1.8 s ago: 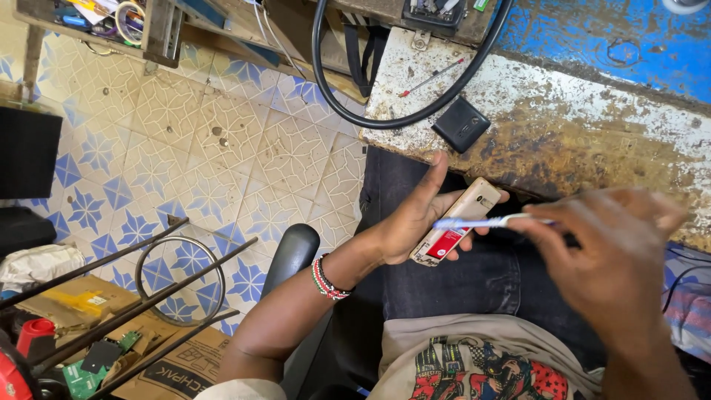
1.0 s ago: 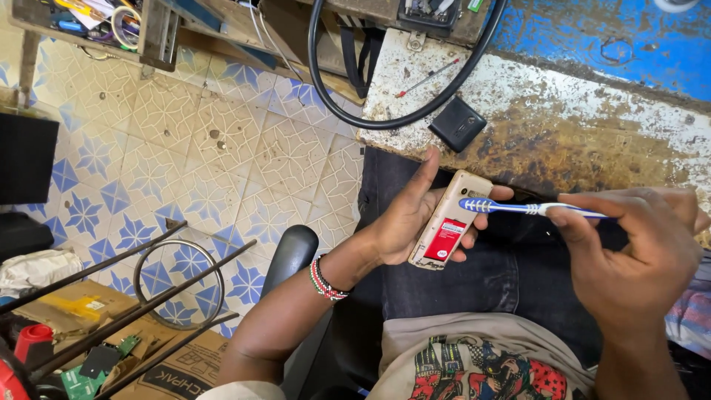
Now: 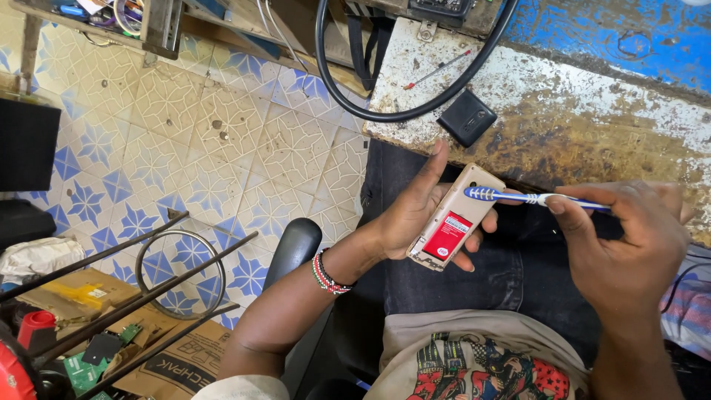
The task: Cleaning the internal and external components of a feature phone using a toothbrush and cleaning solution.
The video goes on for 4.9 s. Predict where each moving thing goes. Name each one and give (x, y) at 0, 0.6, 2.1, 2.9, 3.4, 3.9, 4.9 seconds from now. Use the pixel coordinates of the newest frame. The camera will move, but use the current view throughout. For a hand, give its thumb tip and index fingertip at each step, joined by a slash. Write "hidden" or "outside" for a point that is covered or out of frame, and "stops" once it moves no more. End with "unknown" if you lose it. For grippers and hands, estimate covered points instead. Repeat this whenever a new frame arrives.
feature phone with beige back and red label: (455, 218) (466, 232) (477, 205) (491, 208) (493, 210) (488, 206) (461, 206)
blue and white toothbrush: (539, 199) (557, 198) (589, 207) (556, 190) (615, 179) (589, 191) (605, 188)
left hand: (437, 145)/(519, 200) (455, 168)/(538, 214) (482, 185)/(499, 167) (485, 219)/(521, 159) (490, 217)/(516, 159) (486, 212)/(516, 152) (482, 184)/(490, 166)
right hand: (546, 198)/(568, 197) (569, 198)/(570, 201) (598, 207)/(603, 209) (566, 195)/(575, 204) (620, 182)/(634, 191) (607, 191)/(618, 196) (625, 195)/(618, 190)

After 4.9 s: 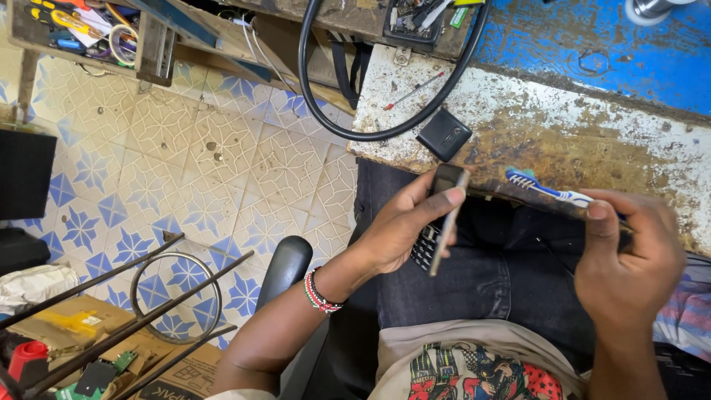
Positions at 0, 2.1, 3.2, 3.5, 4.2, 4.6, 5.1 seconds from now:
feature phone with beige back and red label: (442, 219) (463, 248) (467, 257) (466, 256) stops
blue and white toothbrush: (572, 197) (522, 186) stops
clear plastic bottle with white cap: hidden (618, 198) (681, 100) (682, 100) (689, 90) (680, 104) (678, 105)
left hand: (458, 197)/(468, 179) (468, 199)/(514, 236) (486, 217)/(516, 248) (486, 217)/(514, 248) (486, 217)/(516, 248) (485, 217)/(514, 246) (482, 213)/(512, 242)
right hand: (593, 203)/(588, 198) (603, 210)/(663, 153) (600, 116)/(581, 76) (602, 119)/(579, 77) (614, 90)/(613, 66) (619, 96)/(605, 69) (626, 106)/(604, 66)

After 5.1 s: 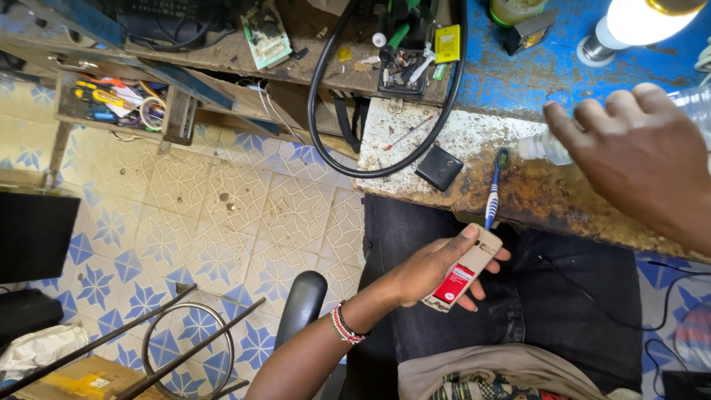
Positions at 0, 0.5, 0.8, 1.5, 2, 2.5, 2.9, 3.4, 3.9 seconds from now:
feature phone with beige back and red label: (462, 268) (457, 258) (457, 256) (455, 247) (452, 246) (450, 246) (453, 245) (449, 243) (444, 241)
blue and white toothbrush: (493, 196) (493, 196) (493, 196) (559, 156) (529, 200) (512, 195) (527, 192) (513, 202) (550, 198)
left hand: (474, 229)/(507, 256) (444, 209)/(505, 237) (446, 212)/(503, 235) (433, 208)/(496, 231) (421, 203)/(500, 223) (411, 199)/(495, 220) (440, 213)/(490, 224) (434, 213)/(480, 229) (425, 212)/(481, 217)
right hand: (583, 131)/(558, 101) (614, 137)/(650, 106) (649, 188)/(672, 194) (548, 201)/(529, 192) (556, 217)/(546, 206) (549, 210)/(540, 199) (557, 209)/(552, 200) (539, 222)/(538, 211) (567, 221)/(568, 208)

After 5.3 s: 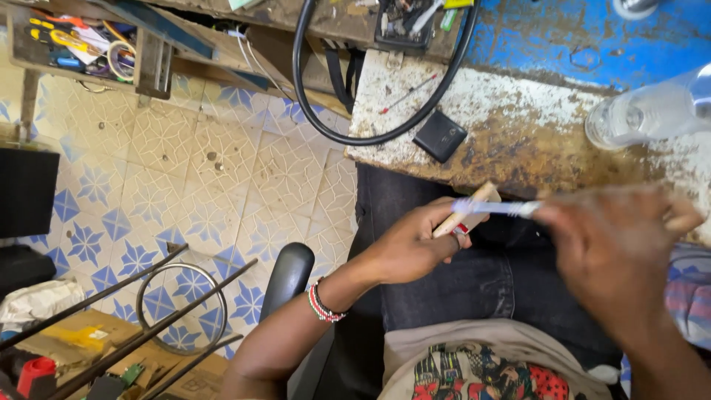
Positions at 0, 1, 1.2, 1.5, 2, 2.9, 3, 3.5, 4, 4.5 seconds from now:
feature phone with beige back and red label: (463, 216) (460, 227) (460, 225) (461, 222) (463, 220) (463, 222) (463, 221) (465, 232) (472, 245) (463, 227)
blue and white toothbrush: (520, 209) (524, 209) (529, 201) (519, 207) (494, 227) (578, 199) (574, 201) (548, 198) (564, 203) (563, 194)
left hand: (462, 237)/(490, 216) (424, 183)/(491, 206) (422, 184)/(487, 206) (420, 180)/(486, 205) (422, 182)/(490, 195) (414, 178)/(500, 207) (414, 178)/(499, 206) (429, 186)/(499, 235) (439, 196)/(512, 249) (444, 199)/(505, 226)
right hand: (553, 200)/(556, 195) (541, 197)/(551, 194) (531, 200)/(544, 197) (526, 210)/(535, 201) (506, 224)/(515, 219) (588, 204)/(557, 223) (585, 206)/(549, 227) (508, 243)/(509, 211) (540, 224)/(517, 235) (558, 218)/(515, 207)

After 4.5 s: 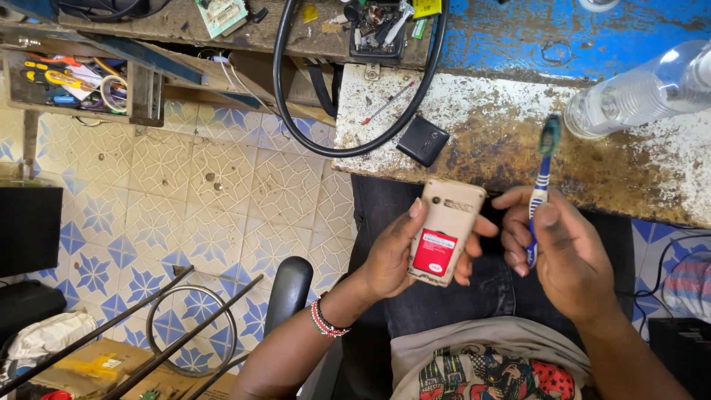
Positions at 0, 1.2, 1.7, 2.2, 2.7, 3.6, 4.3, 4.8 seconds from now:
feature phone with beige back and red label: (447, 231) (413, 210) (425, 219) (419, 215) (449, 240) (422, 219) (451, 237) (441, 220)
blue and white toothbrush: (540, 191) (458, 230) (465, 228) (453, 237) (503, 219) (464, 230) (513, 192) (536, 208)
left hand: (425, 205)/(489, 227) (429, 192)/(435, 195) (439, 199)/(450, 198) (440, 202)/(450, 203) (469, 233)/(470, 236) (426, 194)/(437, 198) (469, 245)/(464, 214) (462, 234)/(455, 207)
right hand: (536, 215)/(497, 207) (463, 247)/(462, 204) (467, 240)/(465, 194) (467, 245)/(467, 200) (493, 223)/(482, 199) (485, 228)/(453, 206) (520, 211)/(508, 184) (553, 212)/(537, 192)

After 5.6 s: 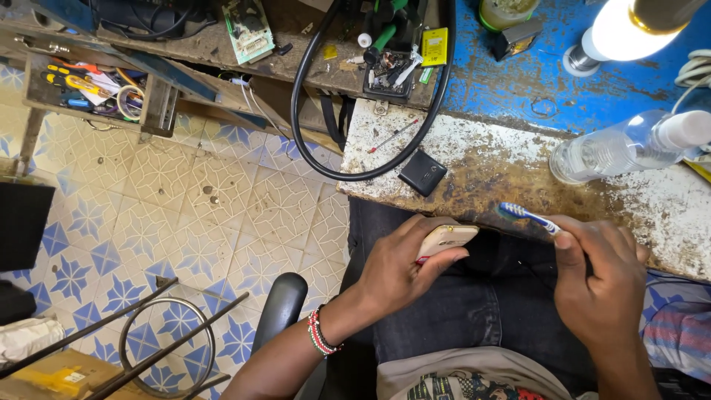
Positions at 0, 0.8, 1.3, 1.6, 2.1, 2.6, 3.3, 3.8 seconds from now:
feature phone with beige back and red label: (444, 242) (429, 232) (376, 197) (387, 203) (417, 231) (427, 239) stops
blue and white toothbrush: (550, 227) (542, 206) (519, 173) stops
small black phone back cover: (422, 172) (422, 172) (422, 172) (428, 173) (434, 216) (436, 217) (430, 214) (432, 212)
left hand: (460, 257)/(452, 220) (446, 231)/(445, 222) (355, 181)/(380, 175) (349, 184)/(405, 190) (385, 197)/(428, 194) (440, 221)/(450, 212) (447, 235)/(445, 212) (422, 214)/(443, 221)
right hand: (559, 236)/(546, 221) (544, 227)/(547, 198) (442, 203)/(460, 169) (424, 192)/(446, 156) (456, 216)/(452, 168) (455, 208)/(439, 183) (461, 209)/(448, 194) (455, 207)/(451, 233)

